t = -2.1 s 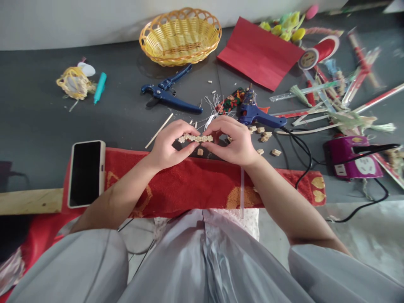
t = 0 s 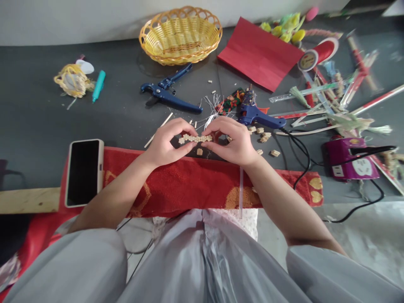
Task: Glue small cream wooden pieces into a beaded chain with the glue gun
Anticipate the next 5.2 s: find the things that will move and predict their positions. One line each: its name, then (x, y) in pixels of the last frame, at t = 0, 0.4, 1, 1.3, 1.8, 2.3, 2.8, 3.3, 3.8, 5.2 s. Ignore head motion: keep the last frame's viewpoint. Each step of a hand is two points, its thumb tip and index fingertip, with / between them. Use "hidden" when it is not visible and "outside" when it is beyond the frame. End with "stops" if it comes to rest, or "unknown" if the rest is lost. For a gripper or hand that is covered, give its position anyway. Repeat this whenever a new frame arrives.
chain of cream wooden pieces: (195, 138) (195, 138) (192, 137) (192, 139) (190, 140) (187, 138) (181, 129) (185, 130) (190, 136) (192, 137)
left hand: (195, 142)/(195, 138) (196, 142)/(195, 138) (197, 143)/(197, 137) (198, 143)/(199, 138) (198, 143)/(196, 140) (198, 141)/(196, 138) (195, 133)/(189, 130) (196, 136)/(192, 129) (201, 140)/(197, 136) (200, 140)/(198, 136)
right hand: (201, 145)/(202, 138) (200, 145)/(201, 138) (200, 149)/(202, 138) (199, 151)/(201, 140) (200, 149)/(203, 141) (200, 148)/(205, 140) (207, 138)/(208, 133) (204, 142)/(204, 139) (202, 138)/(203, 138) (214, 134)/(214, 139)

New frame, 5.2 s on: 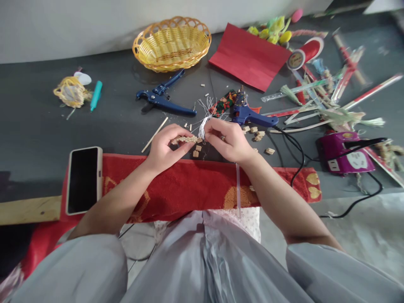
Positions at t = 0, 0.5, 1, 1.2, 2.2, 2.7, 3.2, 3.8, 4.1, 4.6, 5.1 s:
chain of cream wooden pieces: (187, 140) (185, 140) (183, 139) (185, 141) (193, 143) (193, 145) (192, 148) (188, 141) (187, 142) (182, 138) (177, 131)
yellow woven basket: (172, 45) (172, 45) (172, 45) (172, 45) (112, 31) outside outside outside hidden hidden hidden
blue hot glue gun: (247, 114) (247, 114) (247, 114) (247, 114) (247, 114) (247, 114) (247, 114) (247, 114) (243, 115) (258, 92) (238, 95)
right hand: (208, 136)/(208, 140) (200, 135)/(214, 144) (199, 111)/(202, 114) (193, 89)/(191, 87) (144, 62)/(148, 55) (51, 128)/(56, 131) (62, 118)/(61, 118) (264, 117)/(263, 115) (253, 122)/(253, 109) (264, 105)/(262, 100) (232, 117)/(239, 122)

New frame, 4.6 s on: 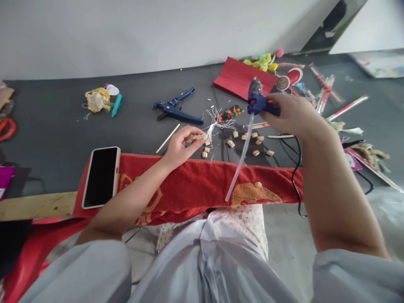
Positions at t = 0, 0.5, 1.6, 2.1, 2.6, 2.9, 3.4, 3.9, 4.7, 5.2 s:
chain of cream wooden pieces: (197, 137) (192, 131) (192, 128) (191, 126) (191, 127) stops
small cream wooden piece: (208, 142) (208, 142) (208, 142) (208, 142) (208, 142) (208, 142) (208, 142) (208, 142) (208, 143) (211, 132)
blue hot glue gun: (259, 102) (249, 99) (235, 117) (235, 117) (235, 116) (235, 117) (263, 103) (261, 125) (257, 123) (257, 123)
left hand: (207, 139)/(204, 137) (203, 133)/(199, 130) (197, 130)/(196, 126) (197, 128)/(196, 126) (197, 130)/(196, 127) (197, 127)/(195, 126) (195, 126)/(192, 124) (198, 129)/(196, 127) (200, 129)/(197, 128) (196, 130)/(196, 126)
right hand: (264, 114)/(262, 110) (240, 118)/(245, 124) (234, 131)/(236, 146) (234, 131)/(237, 146) (234, 131)/(236, 145) (234, 132)/(236, 145) (252, 121)/(255, 124) (266, 135)/(269, 122) (213, 141)/(211, 146) (211, 137)/(207, 133)

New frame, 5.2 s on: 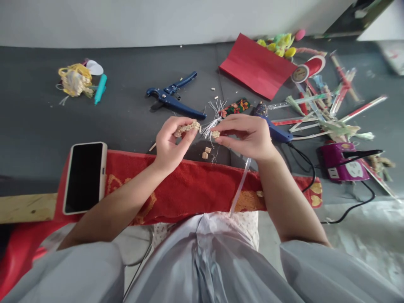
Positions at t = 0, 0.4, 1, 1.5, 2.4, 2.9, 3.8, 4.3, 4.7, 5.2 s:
chain of cream wooden pieces: (187, 128) (194, 133) (198, 135) (200, 136) (201, 137) (203, 138) (197, 136) (197, 137) (197, 137) (205, 134)
left hand: (197, 130)/(196, 125) (202, 136)/(202, 130) (205, 137)/(203, 133) (206, 139)/(205, 135) (205, 140)/(205, 135) (206, 141)/(208, 135) (206, 138)/(200, 139) (205, 139)/(201, 141) (207, 140)/(202, 141) (207, 134)/(199, 142)
right hand: (214, 140)/(210, 134) (218, 137)/(213, 133) (214, 135)/(209, 132) (212, 136)/(208, 133) (211, 137)/(209, 137) (210, 137)/(208, 137) (211, 138)/(211, 141) (207, 139)/(212, 142) (207, 140)/(212, 142) (215, 129)/(215, 142)

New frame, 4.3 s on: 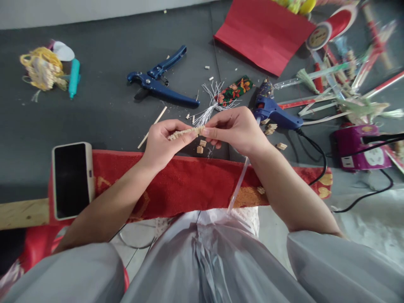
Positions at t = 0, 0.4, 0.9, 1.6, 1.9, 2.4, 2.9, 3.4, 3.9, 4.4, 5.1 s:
chain of cream wooden pieces: (186, 132) (187, 132) (195, 128) (188, 132) (188, 136) (189, 139) (188, 139) (193, 141) (190, 134) (187, 132) (192, 133)
left hand: (197, 133)/(193, 135) (199, 134)/(193, 135) (198, 128)/(190, 136) (200, 135)/(195, 131) (199, 138)/(195, 134) (198, 142)/(193, 134) (197, 141)/(193, 133) (196, 144)/(197, 136) (197, 136)/(194, 130) (196, 135)/(188, 130) (204, 140)/(192, 131)
right hand: (196, 136)/(204, 137) (196, 136)/(204, 136) (203, 123)/(207, 136) (200, 135)/(202, 128) (202, 138)/(201, 134) (200, 140)/(199, 135) (201, 139)/(200, 133) (203, 139)/(200, 137) (211, 134)/(208, 113) (302, 56)/(285, 69) (206, 139)/(207, 142)

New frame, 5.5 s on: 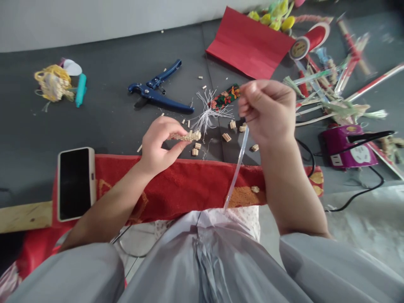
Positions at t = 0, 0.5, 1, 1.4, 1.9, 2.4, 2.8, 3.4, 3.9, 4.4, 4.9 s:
right hand: (244, 85)/(238, 95) (262, 73)/(255, 77) (206, 132)/(203, 130) (197, 141)/(196, 134) (199, 136)/(196, 129) (199, 140)/(197, 135) (198, 143)/(197, 138) (195, 145)/(194, 141) (195, 146)/(194, 141) (196, 145)/(196, 139) (197, 145)/(198, 138)

